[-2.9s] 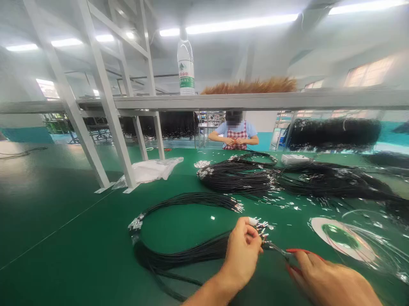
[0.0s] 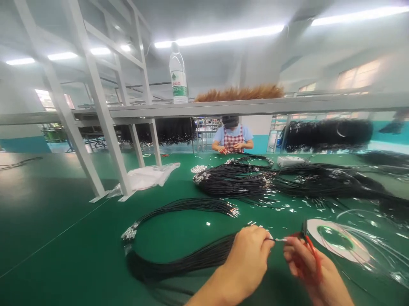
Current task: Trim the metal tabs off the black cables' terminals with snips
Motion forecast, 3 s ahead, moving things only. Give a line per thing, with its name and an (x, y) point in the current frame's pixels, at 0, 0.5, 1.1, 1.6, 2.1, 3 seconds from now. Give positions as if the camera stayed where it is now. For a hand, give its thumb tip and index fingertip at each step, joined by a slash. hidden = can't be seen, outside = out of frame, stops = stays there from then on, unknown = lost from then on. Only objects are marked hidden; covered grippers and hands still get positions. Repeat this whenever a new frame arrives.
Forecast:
red-handled snips: (309, 245) (303, 246) (295, 245) (293, 249) (278, 259) (278, 260)
black cable with metal terminal: (270, 240) (275, 254) (270, 248) (272, 253) (258, 269) (260, 267)
left hand: (270, 239)/(276, 253) (272, 255)/(274, 270) (269, 252)/(274, 264) (275, 258)/(272, 258) (262, 233)/(258, 235) (265, 240)/(262, 239)
right hand: (290, 239)/(283, 242) (285, 244)/(284, 255) (276, 243)/(274, 248) (276, 248)/(276, 252) (266, 257)/(275, 278) (266, 265)/(279, 282)

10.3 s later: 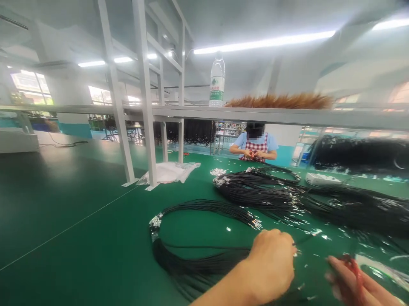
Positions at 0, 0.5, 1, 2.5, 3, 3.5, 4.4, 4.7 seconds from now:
red-handled snips: hidden (351, 270) (369, 272) (310, 279) (311, 281) (314, 286) (328, 267) (328, 269)
black cable with metal terminal: (299, 243) (310, 266) (299, 259) (285, 246) (285, 249) (287, 250) (300, 266) (302, 270)
left hand: (294, 252)/(290, 260) (305, 271)/(310, 278) (301, 264)/(302, 273) (289, 248)/(294, 265) (292, 251)/(298, 267) (294, 256)/(295, 271) (304, 270)/(309, 289) (303, 275)/(310, 291)

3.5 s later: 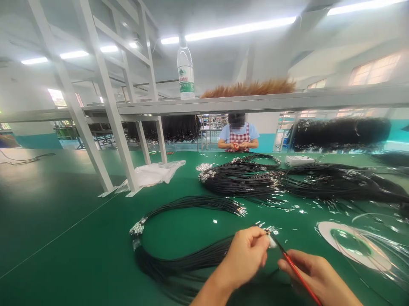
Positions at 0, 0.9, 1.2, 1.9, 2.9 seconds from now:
red-handled snips: (289, 261) (299, 242) (299, 244) (300, 242) (286, 258)
black cable with metal terminal: (263, 234) (277, 246) (278, 249) (280, 261) (270, 243)
left hand: (270, 238)/(272, 252) (280, 249)/(286, 265) (280, 254)/(286, 267) (276, 243)/(274, 240) (282, 258)/(271, 237)
right hand: (274, 263)/(295, 280) (283, 241)/(279, 244) (284, 242)/(283, 250) (284, 239)/(281, 245) (270, 259)/(267, 271)

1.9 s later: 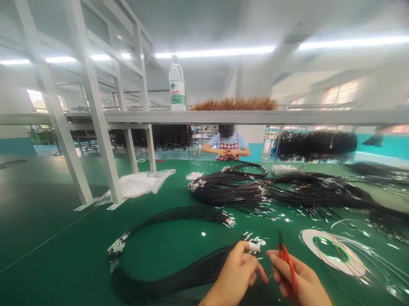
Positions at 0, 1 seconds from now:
red-handled snips: (284, 254) (270, 272)
black cable with metal terminal: (266, 276) (255, 257)
left hand: (262, 256)/(260, 253) (266, 272)/(257, 250)
right hand: (269, 252)/(267, 259) (254, 274)/(253, 288)

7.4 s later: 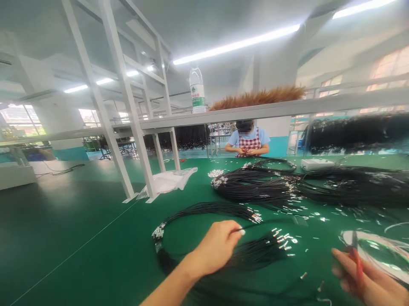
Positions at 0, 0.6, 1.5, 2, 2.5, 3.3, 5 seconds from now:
red-handled snips: (356, 257) (343, 250) (339, 253) (334, 252) (334, 252) (334, 253) (310, 260)
black cable with metal terminal: (251, 226) (303, 247) (308, 253) (304, 252) (304, 253) (302, 254) (287, 231)
left hand: (241, 231)/(241, 242) (297, 252)/(302, 253) (311, 255)/(313, 271) (311, 254)/(309, 264) (303, 253)/(308, 269) (306, 258)/(305, 267) (295, 231)/(289, 234)
right hand: (326, 247)/(330, 256) (316, 241)/(315, 248) (316, 247)/(313, 252) (314, 247)/(312, 251) (311, 249)/(313, 259) (311, 248)/(310, 253) (293, 258)/(313, 281)

